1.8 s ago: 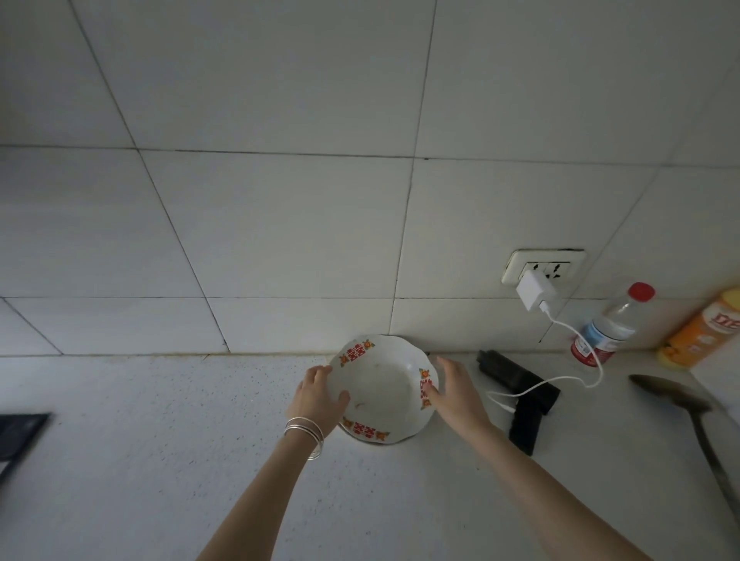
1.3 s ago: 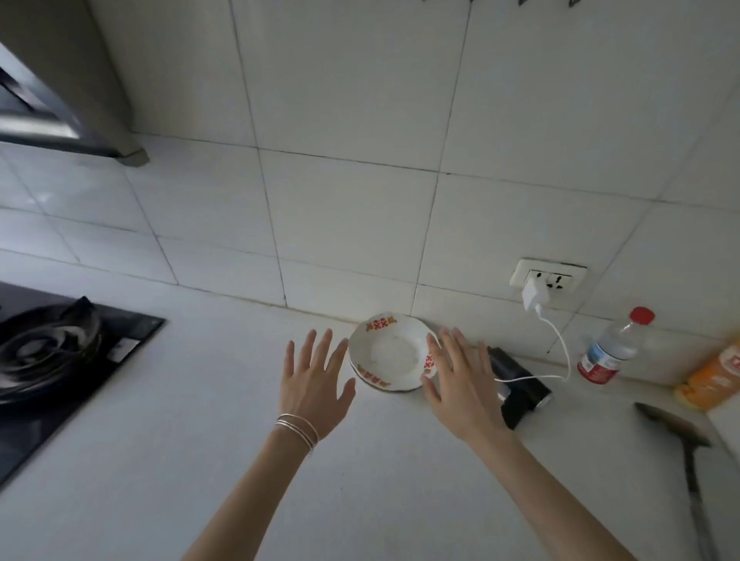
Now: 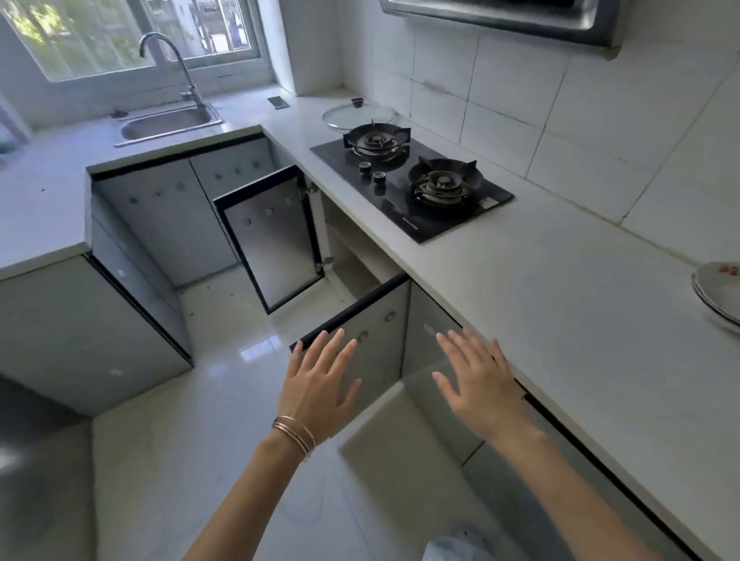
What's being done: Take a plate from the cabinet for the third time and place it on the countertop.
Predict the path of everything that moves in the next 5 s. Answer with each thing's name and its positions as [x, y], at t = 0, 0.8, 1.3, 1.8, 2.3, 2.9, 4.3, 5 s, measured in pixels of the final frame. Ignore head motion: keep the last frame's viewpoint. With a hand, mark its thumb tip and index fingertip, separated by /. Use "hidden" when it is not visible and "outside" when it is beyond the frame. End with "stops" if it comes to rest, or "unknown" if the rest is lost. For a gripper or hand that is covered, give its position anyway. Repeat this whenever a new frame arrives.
left hand: [357, 378]/[350, 346] [253, 310]/[257, 295] [241, 247]/[250, 237] [202, 215]/[218, 210] [224, 210]/[239, 209] [277, 199]/[289, 200] [342, 296]/[350, 294] [363, 301]/[371, 297]
right hand: [438, 371]/[441, 336] [302, 302]/[314, 285] [283, 247]/[298, 239] [230, 222]/[253, 221] [240, 210]/[268, 211] [292, 199]/[309, 200] [357, 309]/[365, 308] [373, 307]/[380, 308]

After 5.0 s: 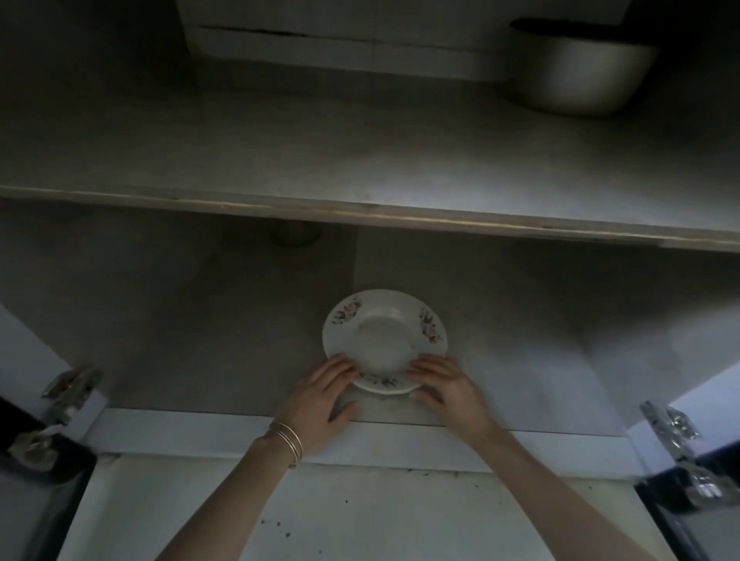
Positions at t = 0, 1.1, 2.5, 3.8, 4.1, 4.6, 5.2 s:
white plate with pink flowers: [385, 340] [398, 415] [403, 450] hidden hidden hidden hidden
left hand: [354, 399]/[355, 366] [367, 497]/[363, 449] [374, 453]/[343, 396] unknown
right hand: [407, 387]/[406, 373] [440, 470]/[426, 457] [438, 450]/[462, 402] unknown

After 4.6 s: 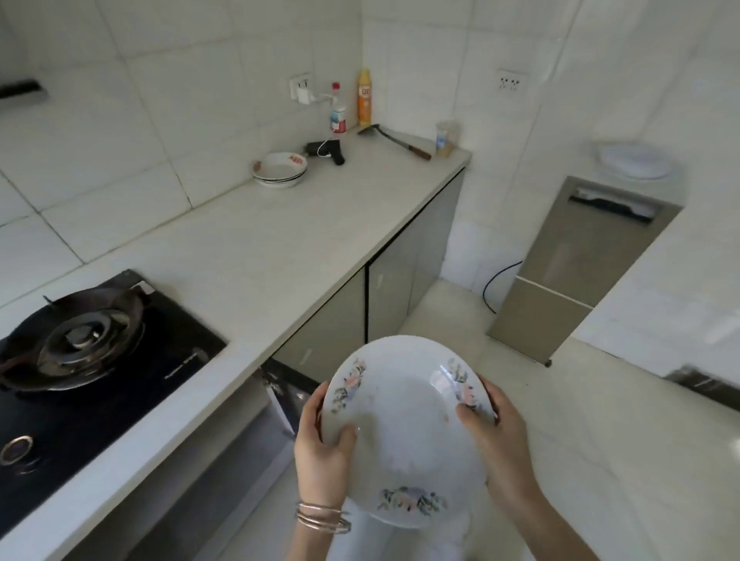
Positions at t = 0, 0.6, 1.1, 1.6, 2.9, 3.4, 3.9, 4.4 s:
white plate with pink flowers: [407, 430] [548, 334] [505, 252] [457, 200] [340, 144] [314, 148] [291, 160] [284, 166]
left hand: [353, 424]/[331, 383] [502, 330]/[489, 303] [468, 257]/[453, 235] [430, 208]/[416, 192] [320, 149]/[305, 142] [295, 154]/[283, 146] [275, 164]/[265, 159] [266, 171]/[255, 167]
right hand: [458, 409]/[460, 375] [576, 316]/[576, 296] [529, 238]/[530, 216] [471, 189]/[467, 173] [349, 133]/[344, 123] [324, 138]/[319, 129] [301, 150]/[296, 147] [293, 156]/[290, 155]

